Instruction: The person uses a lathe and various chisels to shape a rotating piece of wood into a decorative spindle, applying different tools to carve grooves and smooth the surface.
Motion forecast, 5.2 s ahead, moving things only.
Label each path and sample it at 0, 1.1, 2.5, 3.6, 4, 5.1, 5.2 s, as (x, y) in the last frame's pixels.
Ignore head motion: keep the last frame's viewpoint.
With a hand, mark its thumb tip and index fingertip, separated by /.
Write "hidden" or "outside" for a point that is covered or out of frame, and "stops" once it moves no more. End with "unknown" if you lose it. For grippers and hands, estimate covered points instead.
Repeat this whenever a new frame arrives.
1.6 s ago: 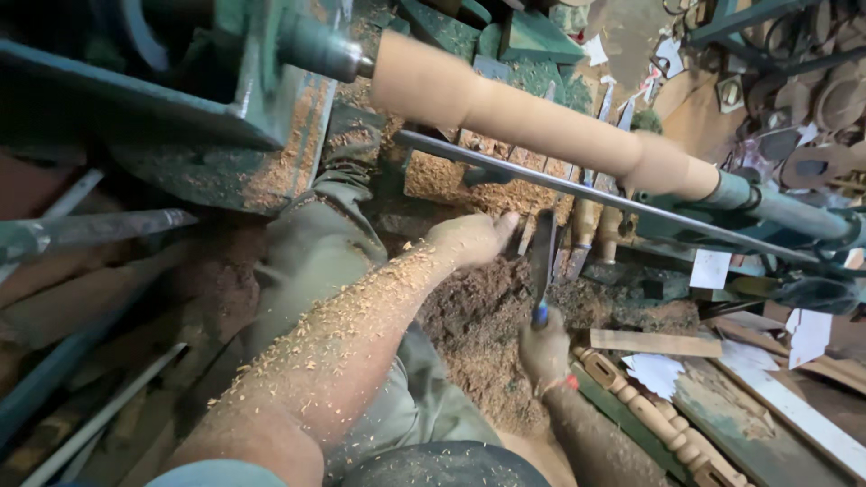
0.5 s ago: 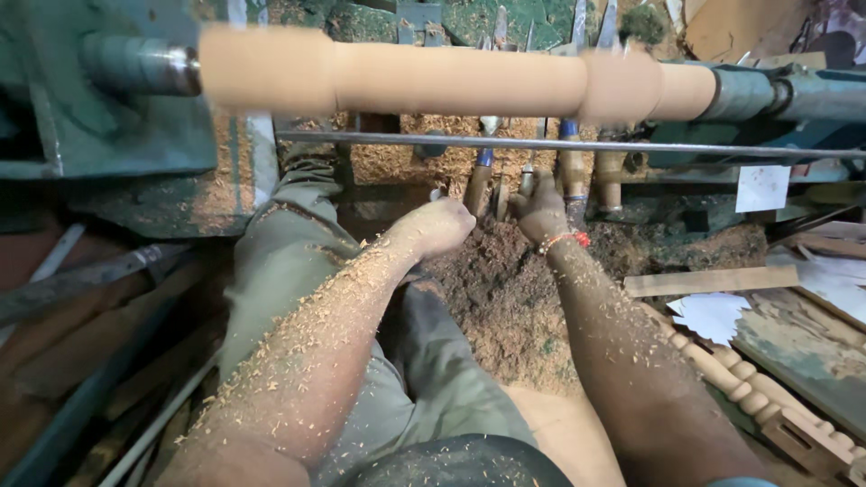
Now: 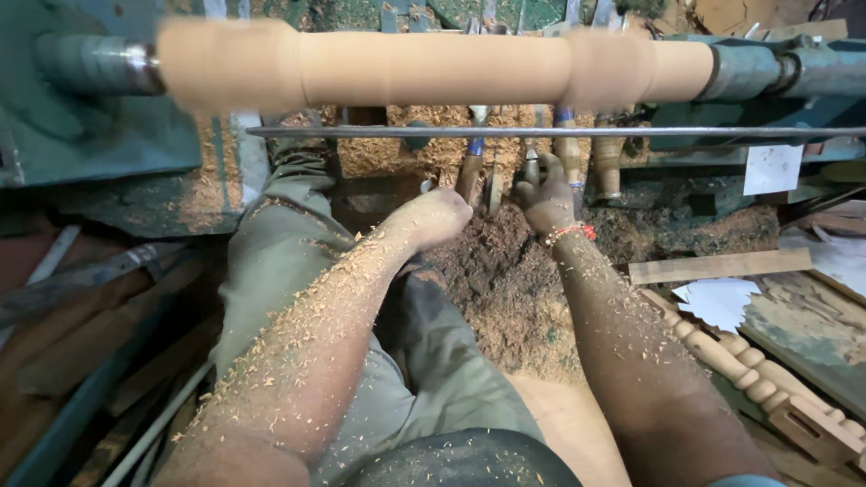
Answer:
wide flat steel chisel: (532, 157) (486, 217) (523, 176) (496, 166) (479, 162) (438, 157) (434, 155)
left hand: (450, 222)/(448, 222) (487, 180)/(506, 204) (527, 136)/(551, 152) (499, 123)/(509, 168) (477, 114)/(493, 157) (419, 95)/(447, 148) (414, 93)/(441, 144)
right hand: (516, 184)/(539, 154) (474, 285)/(487, 261) (494, 243)/(511, 222) (454, 237)/(470, 214) (429, 230)/(444, 207) (379, 239)/(391, 211) (372, 236)/(382, 213)

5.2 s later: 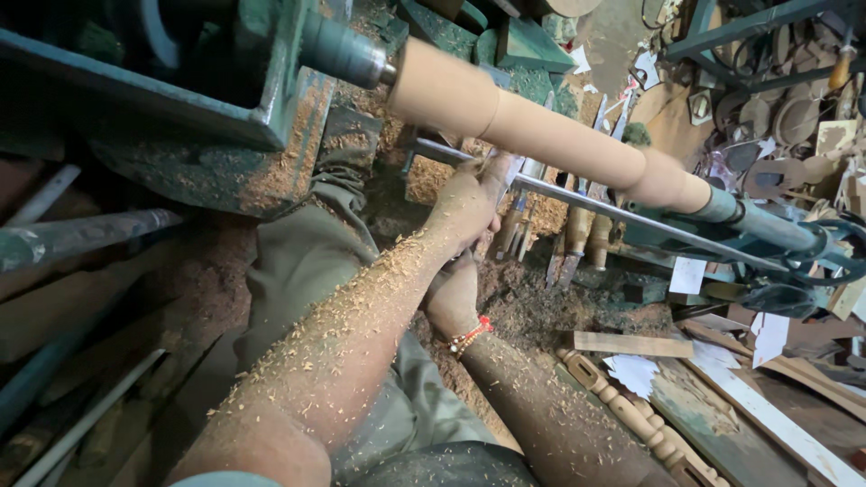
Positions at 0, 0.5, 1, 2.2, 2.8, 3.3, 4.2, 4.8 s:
wide flat steel chisel: (492, 204) (480, 200) (478, 198) (483, 202) (503, 211) (528, 223) (550, 233) (550, 235)
left hand: (508, 153)/(500, 196) (501, 153)/(492, 202) (495, 153)/(489, 196) (500, 157)/(488, 211) (521, 172)/(514, 219) (546, 188)/(541, 230) (574, 200)/(567, 239) (570, 201)/(566, 239)
right hand: (411, 259)/(421, 241) (406, 255)/(418, 238) (402, 255)/(405, 242) (412, 259)/(418, 247) (442, 265)/(446, 248) (478, 266)/(492, 248) (504, 283)/(512, 268) (505, 287)/(513, 270)

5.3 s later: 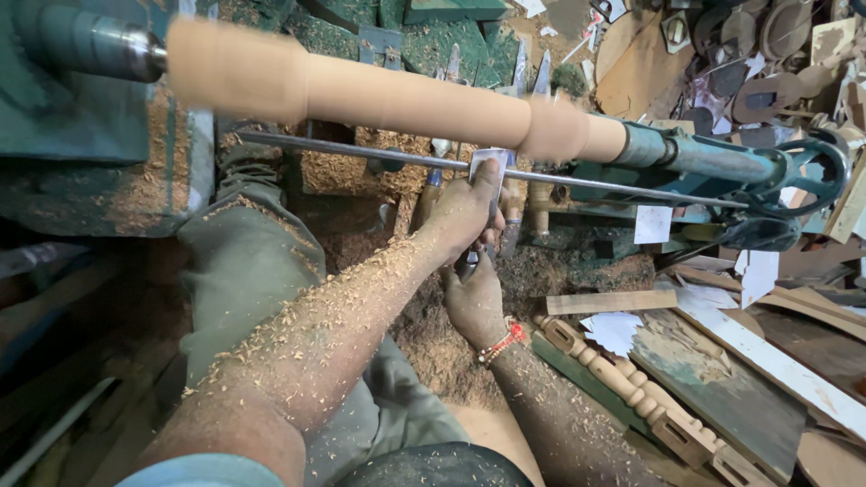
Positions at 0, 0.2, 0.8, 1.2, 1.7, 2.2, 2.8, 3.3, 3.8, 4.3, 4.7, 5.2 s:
wide flat steel chisel: (482, 203) (473, 203) (451, 197) (432, 196) (445, 196) (466, 200) (478, 203) (480, 201) (475, 203) (472, 202) (465, 199) (455, 193)
left hand: (492, 163)/(505, 203) (482, 158)/(497, 202) (459, 152)/(474, 203) (440, 149)/(450, 202) (457, 148)/(465, 203) (480, 154)/(486, 208) (493, 155)/(496, 210) (497, 155)/(499, 209) (497, 160)/(496, 210) (497, 158)/(486, 223) (488, 150)/(484, 207) (475, 147)/(474, 206)
right hand: (442, 261)/(473, 235) (438, 262)/(459, 242) (416, 266)/(436, 240) (393, 265)/(413, 244) (409, 266)/(424, 246) (429, 268)/(450, 251) (443, 274)/(465, 251) (446, 269)/(452, 261) (423, 265)/(432, 257) (411, 260)/(416, 253) (408, 259)/(411, 251) (398, 256)/(399, 254)

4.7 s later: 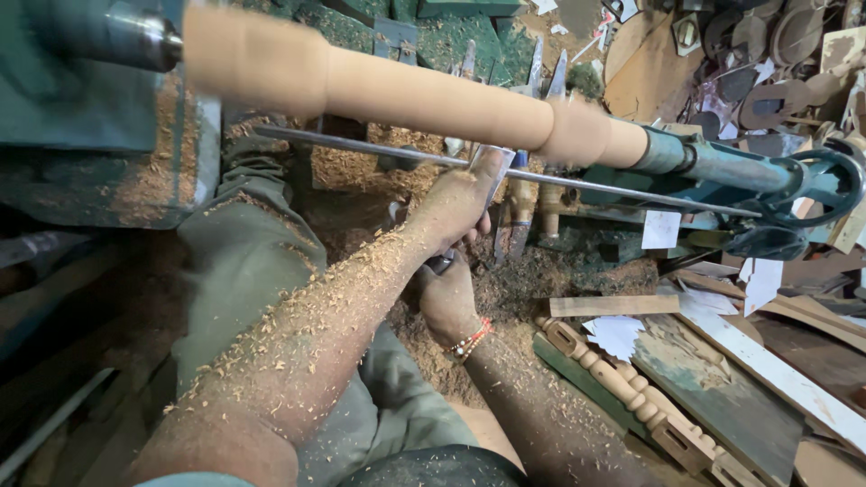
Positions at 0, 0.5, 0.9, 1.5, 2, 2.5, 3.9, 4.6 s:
wide flat steel chisel: (472, 200) (463, 194) (473, 198) (458, 195) (440, 190) (427, 186) (412, 182) (418, 181)
left hand: (499, 151)/(491, 209) (485, 147)/(481, 207) (499, 151)/(490, 213) (484, 144)/(489, 179) (461, 138)/(460, 206) (447, 131)/(453, 131) (421, 127)/(436, 146) (437, 130)/(434, 200)
right hand: (412, 259)/(416, 251) (402, 255)/(403, 254) (407, 250)/(408, 253) (394, 246)/(392, 251) (376, 249)/(376, 252) (365, 246)/(364, 251) (348, 246)/(351, 246) (358, 243)/(358, 241)

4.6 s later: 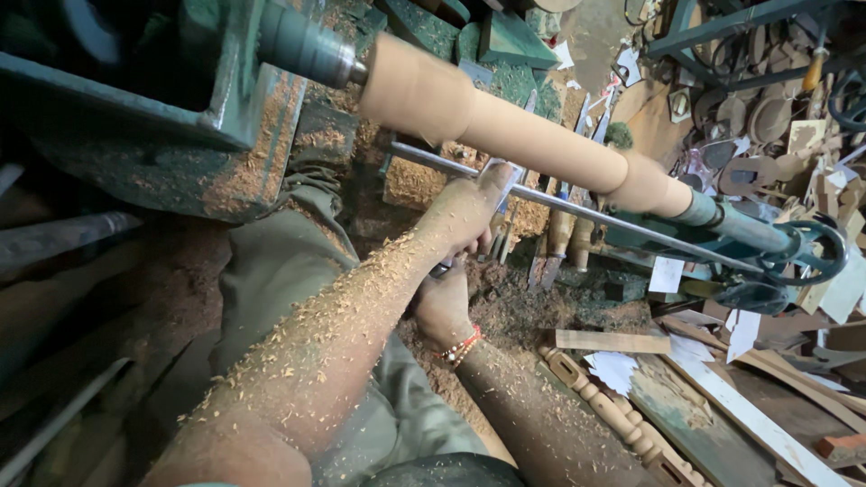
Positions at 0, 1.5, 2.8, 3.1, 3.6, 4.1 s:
wide flat steel chisel: (478, 211) (463, 205) (481, 214) (477, 212) (464, 206) (449, 204)
left hand: (508, 169)/(488, 230) (494, 163)/(495, 165) (515, 171)/(506, 219) (510, 170)/(499, 210) (497, 160)/(488, 189) (486, 159)/(477, 186)
right hand: (409, 261)/(408, 259) (391, 262)/(394, 253) (409, 260)/(414, 251) (401, 262)/(407, 251) (394, 261)/(400, 247) (379, 265)/(383, 257)

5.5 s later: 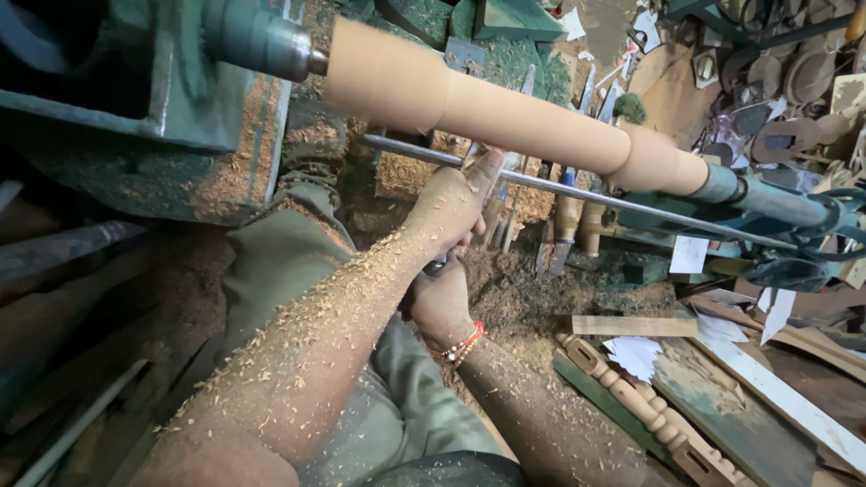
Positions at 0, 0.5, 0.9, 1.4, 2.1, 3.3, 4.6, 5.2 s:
wide flat steel chisel: (464, 200) (455, 214) (443, 196) (447, 194) (458, 201) (492, 213) (525, 221) (534, 225)
left hand: (500, 155)/(479, 219) (483, 170)/(469, 228) (466, 155)/(456, 219) (477, 150)/(458, 217) (489, 155)/(467, 222) (525, 172)/(512, 223) (564, 181)/(542, 234) (566, 187)/(553, 235)
right hand: (404, 261)/(407, 258) (404, 281)/(414, 268) (390, 267)/(400, 254) (390, 263)/(399, 253) (396, 266)/(405, 251) (432, 275)/(430, 272) (470, 285)/(474, 280) (479, 286)/(481, 280)

